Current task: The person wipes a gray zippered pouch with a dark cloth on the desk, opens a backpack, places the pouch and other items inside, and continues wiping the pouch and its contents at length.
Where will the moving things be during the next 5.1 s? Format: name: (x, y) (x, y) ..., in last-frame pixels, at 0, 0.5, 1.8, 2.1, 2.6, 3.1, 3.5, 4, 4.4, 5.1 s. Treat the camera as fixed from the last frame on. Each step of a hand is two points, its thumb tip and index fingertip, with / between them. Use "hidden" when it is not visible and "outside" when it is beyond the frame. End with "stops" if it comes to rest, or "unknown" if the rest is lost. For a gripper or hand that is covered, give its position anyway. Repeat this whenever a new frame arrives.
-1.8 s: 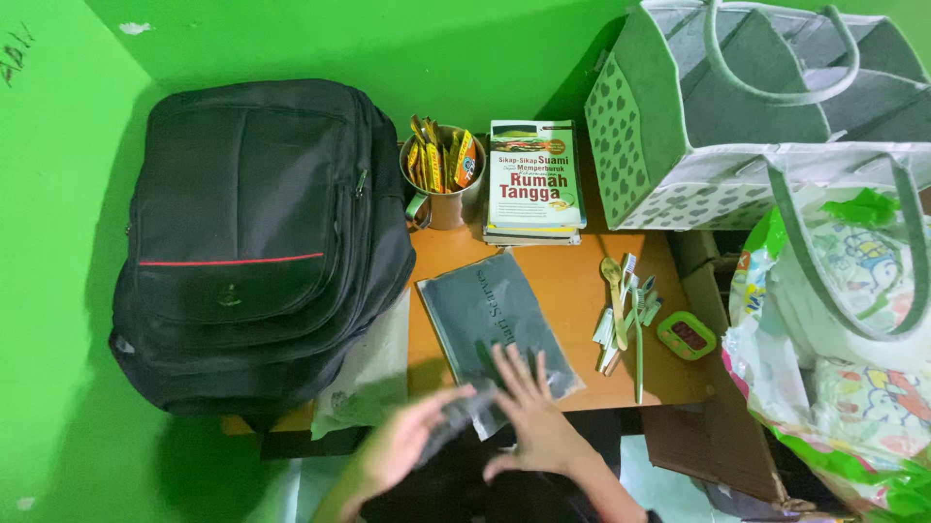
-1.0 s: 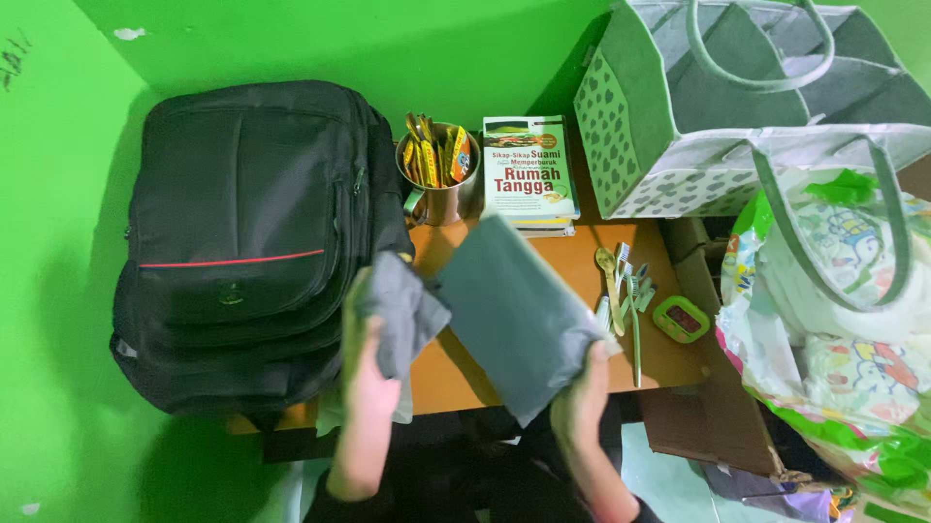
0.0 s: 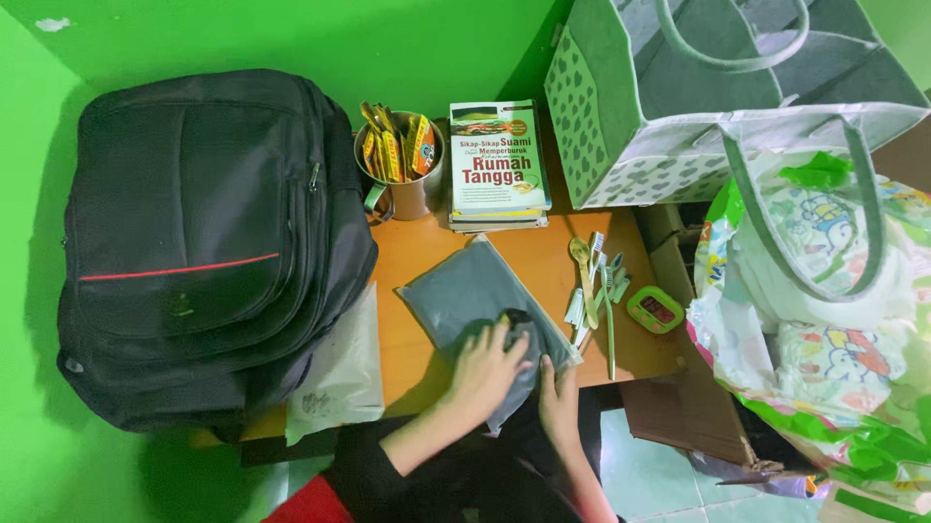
dark gray cloth: (511, 338) (481, 296) (508, 278) (561, 355) (459, 258) (502, 341) (431, 280) (490, 356) (430, 285) (489, 262)
left hand: (522, 356)/(515, 326) (507, 317)/(493, 299) (525, 295)/(519, 281) (568, 384)/(570, 360) (486, 283)/(474, 262) (511, 367)/(516, 334) (461, 306)/(449, 280) (483, 381)/(500, 350) (467, 307)/(457, 289) (498, 278)/(493, 266)
right hand: (546, 359)/(553, 346) (545, 358)/(551, 347) (564, 356)/(557, 342) (617, 366)/(563, 340) (546, 358)/(544, 343) (556, 352)/(546, 349) (557, 355)/(554, 339) (538, 356)/(543, 345) stops

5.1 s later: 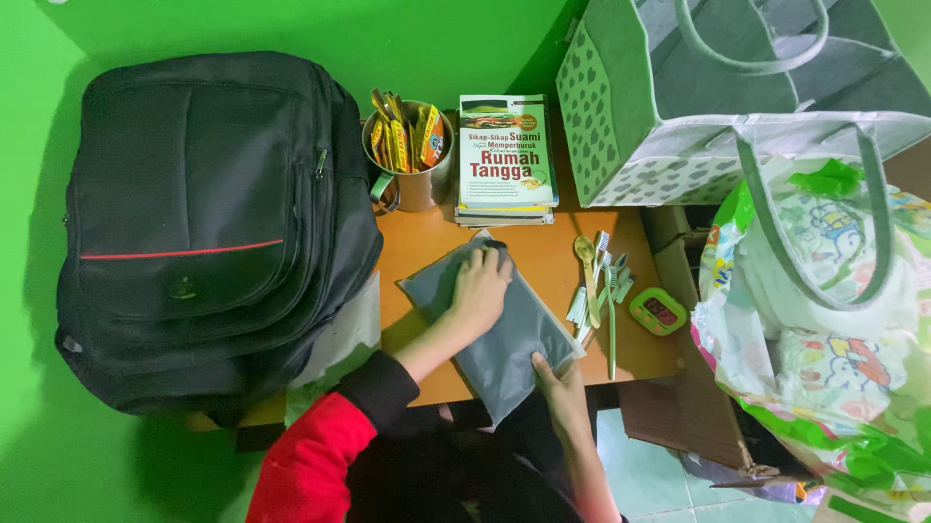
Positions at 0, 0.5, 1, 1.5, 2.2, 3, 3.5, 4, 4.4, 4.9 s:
gray zippered plastic pouch: (490, 324) (490, 325) (487, 321) (489, 285) (456, 321) (456, 322) (456, 321) (458, 320) stops
dark gray cloth: (492, 257) (513, 286) (516, 377) (397, 324) (444, 307) (447, 253) (490, 287) (503, 292) (455, 235) (534, 338)
left hand: (500, 274)/(495, 262) (518, 306)/(528, 286) (497, 406)/(528, 385) (404, 344)/(395, 305) (451, 333)/(458, 304) (455, 276)/(464, 252) (486, 310)/(502, 289) (501, 313)/(511, 294) (476, 256)/(477, 239) (532, 373)/(549, 357)
right hand: (535, 355)/(539, 342) (566, 352)/(545, 339) (563, 349)/(544, 342) (532, 351)/(533, 324) (463, 377)/(517, 315) (458, 379)/(522, 317) (460, 381)/(531, 320) (462, 378)/(531, 320) (469, 380)/(543, 317) (596, 384)/(596, 323)

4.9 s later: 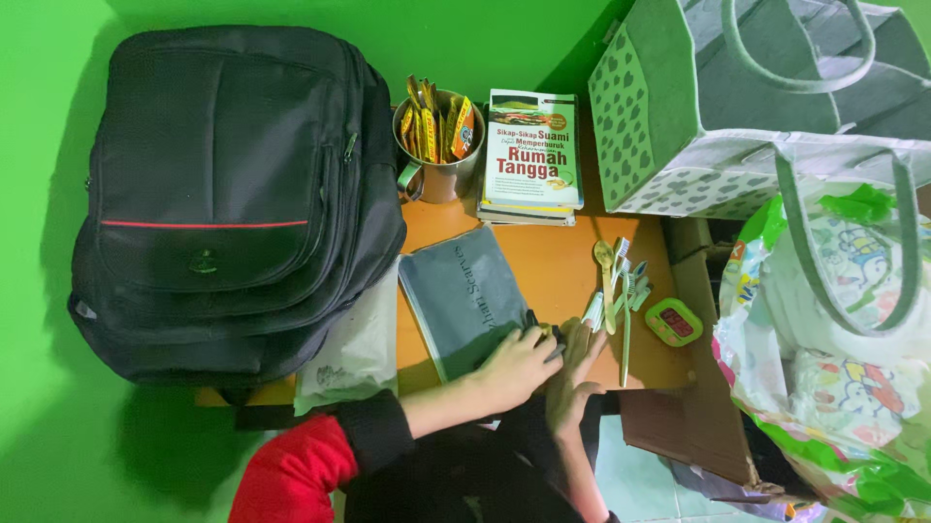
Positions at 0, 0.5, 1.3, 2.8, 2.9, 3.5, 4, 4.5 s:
dark gray cloth: (540, 338) (462, 239) (474, 314) (438, 285) (417, 259) (480, 395) (381, 366) (519, 354)
left hand: (535, 373)/(553, 359) (473, 267)/(485, 240) (462, 346)/(487, 313) (448, 308)/(447, 273) (435, 275)/(430, 244) (481, 427)/(494, 385) (375, 364)/(383, 321) (508, 354)/(529, 341)
right hand: (601, 389)/(603, 329) (593, 386)/(596, 326) (494, 358)/(549, 316) (488, 361)/(524, 319) (487, 361)/(524, 319) (507, 366)/(532, 318) (460, 398)/(450, 380) (550, 361)/(547, 362)

